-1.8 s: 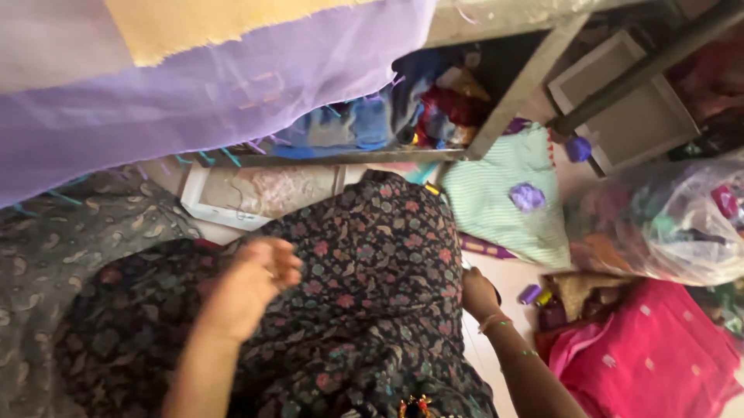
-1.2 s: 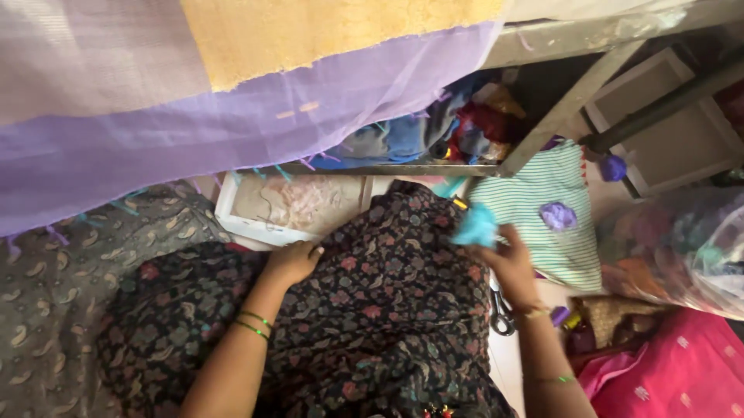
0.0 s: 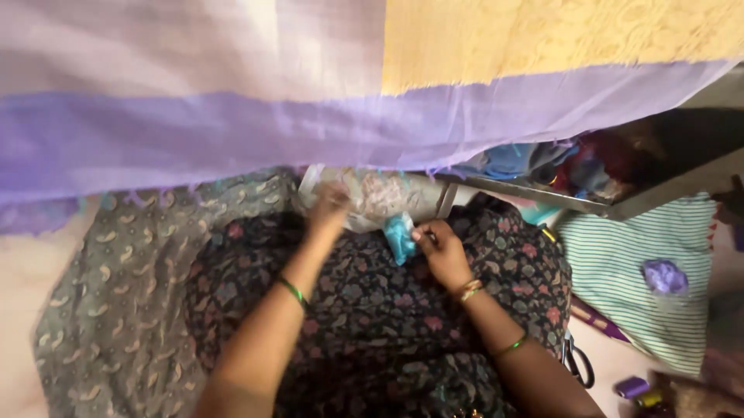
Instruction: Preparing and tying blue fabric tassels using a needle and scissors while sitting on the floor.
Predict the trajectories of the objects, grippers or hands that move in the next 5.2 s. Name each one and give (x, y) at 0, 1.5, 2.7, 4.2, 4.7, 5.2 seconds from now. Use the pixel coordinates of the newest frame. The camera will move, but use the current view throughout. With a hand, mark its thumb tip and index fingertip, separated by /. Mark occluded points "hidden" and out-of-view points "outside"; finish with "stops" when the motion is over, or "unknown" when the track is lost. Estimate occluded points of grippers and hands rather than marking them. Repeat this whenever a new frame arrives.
turquoise thread skein: (399, 240) (394, 246) (384, 264) (382, 286) stops
small clear plastic bag: (400, 236) (394, 239) (383, 253) (385, 275) stops
left hand: (348, 195)/(341, 187) (288, 205)/(287, 195) (389, 251)/(383, 239) outside unknown
right hand: (415, 237)/(417, 235) (410, 242)/(410, 239) (397, 254)/(397, 249) (399, 240)/(396, 233) stops

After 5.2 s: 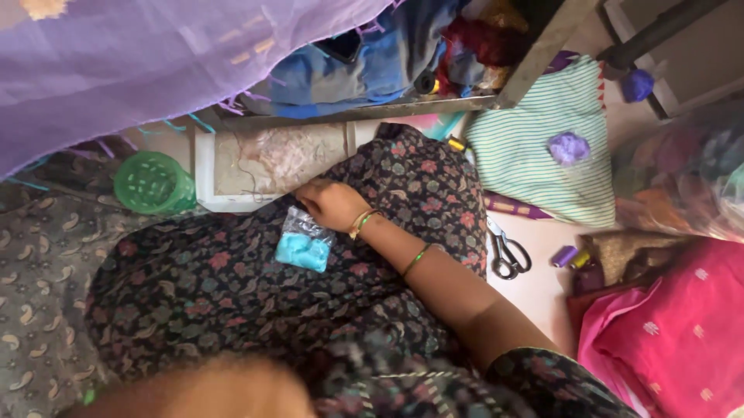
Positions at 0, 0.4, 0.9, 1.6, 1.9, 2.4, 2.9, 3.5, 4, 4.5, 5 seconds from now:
turquoise thread skein: (302, 252) (310, 251) (305, 242) (297, 243) (299, 245) (295, 246) (302, 239) (301, 244) (294, 237) (298, 237) (308, 243)
small clear plastic bag: (305, 239) (309, 236) (301, 228) (295, 228) (301, 232) (291, 234) (302, 228) (302, 230) (296, 225) (298, 226) (307, 225)
left hand: (264, 398)/(281, 341) (302, 226)/(283, 211) (304, 224)/(298, 210) (299, 219)/(298, 212) (300, 223)/(300, 217) (294, 215)/(294, 215) (296, 216)/(294, 213) (300, 218)/(299, 214) (284, 211)/(287, 207) (293, 213)/(289, 214) (306, 226)/(305, 219)
right hand: (307, 205)/(300, 196) (306, 198)/(299, 191) (310, 208)/(308, 203) (306, 215)/(304, 208) (319, 187)/(318, 187) (304, 223)/(298, 211) (313, 203)/(311, 196) (319, 202)/(315, 191) (316, 199)/(308, 192) (317, 206)/(311, 193) (322, 192)/(322, 185)

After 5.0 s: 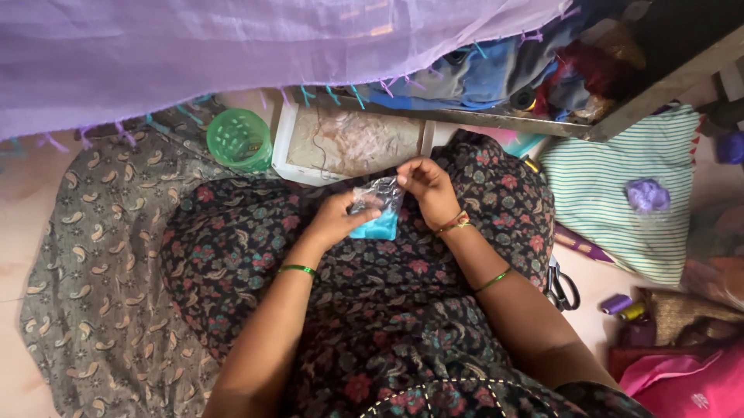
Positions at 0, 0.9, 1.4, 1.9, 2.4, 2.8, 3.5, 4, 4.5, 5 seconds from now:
turquoise thread skein: (374, 226) (364, 223) (373, 227) (375, 210) (368, 206) (369, 209) (369, 209) (380, 194) (399, 172) (378, 201)
small clear plastic bag: (375, 209) (362, 208) (372, 212) (370, 199) (368, 201) (368, 199) (370, 203) (366, 201) (360, 200) (362, 220)
left hand: (375, 209)/(375, 202) (366, 202)/(368, 197) (371, 208)/(371, 200) (350, 190)/(350, 191) (354, 192)/(352, 195) (359, 196)/(357, 191) (358, 200)/(356, 191) (346, 185)/(349, 183) (334, 184)/(345, 173) (362, 192)/(372, 188)
right hand: (398, 180)/(400, 173) (382, 202)/(381, 197) (384, 201)/(382, 194) (390, 187)/(392, 186) (377, 205)/(373, 184) (383, 191)/(379, 186) (377, 205)/(377, 182) (394, 189)/(393, 178) (420, 160)/(412, 147) (379, 223)/(373, 207)

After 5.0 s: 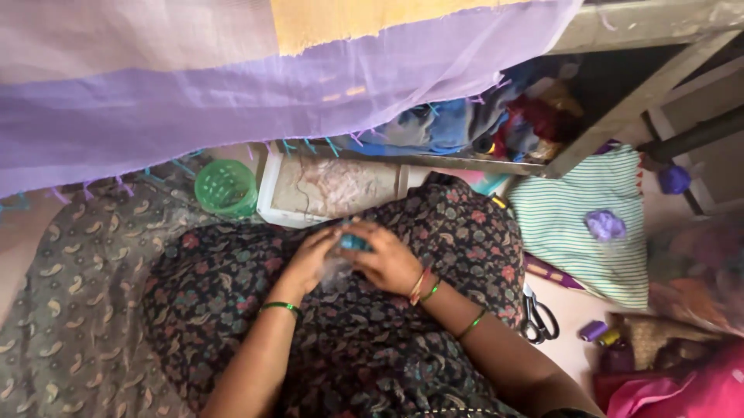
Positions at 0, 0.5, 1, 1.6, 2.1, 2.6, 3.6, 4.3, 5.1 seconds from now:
turquoise thread skein: (353, 243) (362, 238) (361, 237) (371, 242) (357, 245) (359, 220) (387, 202) (379, 243) (363, 269)
small clear plastic bag: (338, 262) (661, 86) outside hidden hidden hidden hidden hidden hidden
left hand: (339, 235)/(349, 230) (346, 242)/(350, 233) (344, 241)/(349, 231) (360, 241)/(353, 230) (337, 235)/(345, 210) (340, 230)/(340, 216) (355, 238)/(350, 224) (393, 265)/(378, 231) (347, 243)/(343, 222)
right hand: (354, 265)/(347, 250) (665, 113)/(671, 126) (727, 18)/outside (688, 68)/(709, 50) (370, 238)/(366, 214) (397, 216)/(391, 200) (401, 224)/(398, 203) (409, 241)/(388, 215) (370, 256)/(367, 235)

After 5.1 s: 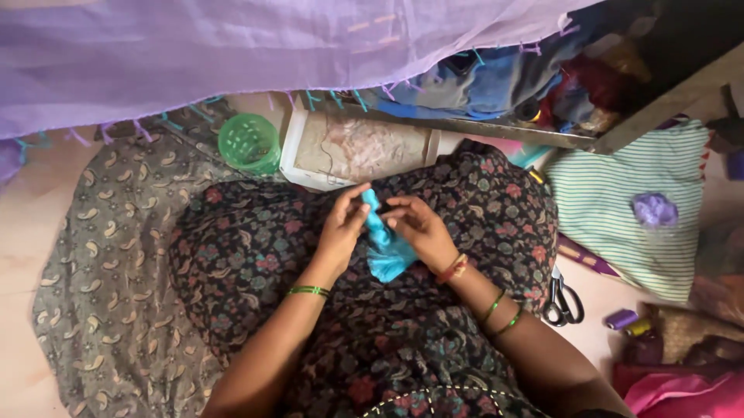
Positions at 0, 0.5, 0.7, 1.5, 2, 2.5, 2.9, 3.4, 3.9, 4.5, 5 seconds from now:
turquoise thread skein: (384, 238) (380, 243) (381, 244) (384, 251) (377, 239) (382, 240) (381, 237) (383, 243) (385, 238) (388, 228) (372, 208)
left hand: (368, 210)/(365, 188) (367, 213)/(372, 194) (367, 213)/(372, 200) (371, 223)/(368, 218) (355, 209)/(353, 206) (367, 216)/(366, 213) (372, 212)/(367, 196) (377, 218)/(373, 206) (373, 216)/(368, 209) (373, 223)/(368, 209) (325, 201)/(320, 182)
right hand: (392, 225)/(390, 203) (385, 217)/(382, 202) (384, 220)/(385, 209) (386, 232)/(385, 223) (384, 222)/(386, 213) (384, 224)/(386, 210) (387, 221)/(388, 210) (384, 223)/(384, 208) (388, 219)/(388, 206) (398, 205)/(396, 199) (402, 227)/(393, 229)

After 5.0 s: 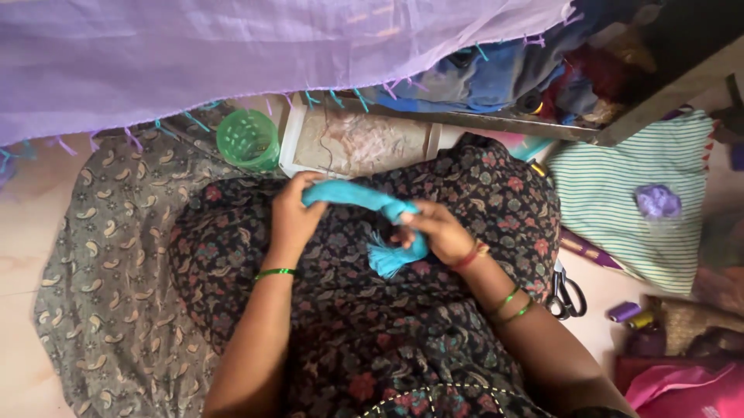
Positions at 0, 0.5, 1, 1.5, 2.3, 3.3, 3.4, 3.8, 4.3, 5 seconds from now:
turquoise thread skein: (372, 202) (395, 217) (354, 197) (378, 197) (396, 222) (385, 212) (393, 205) (383, 210) (374, 194) (332, 215)
left hand: (325, 194)/(319, 175) (386, 210)/(397, 186) (329, 188)/(339, 173) (384, 219)/(378, 196) (391, 227)/(378, 220) (362, 209)/(373, 205) (354, 205)/(368, 198) (328, 184)/(338, 184) (379, 202)/(377, 186) (240, 259)/(244, 230)
right hand: (402, 220)/(393, 223) (392, 226)/(382, 241) (437, 211)/(436, 201) (396, 226)/(391, 205) (413, 224)/(407, 201) (413, 222)/(407, 202) (423, 215)/(422, 197) (443, 225)/(432, 193) (388, 218)/(378, 168) (412, 202)/(410, 225)

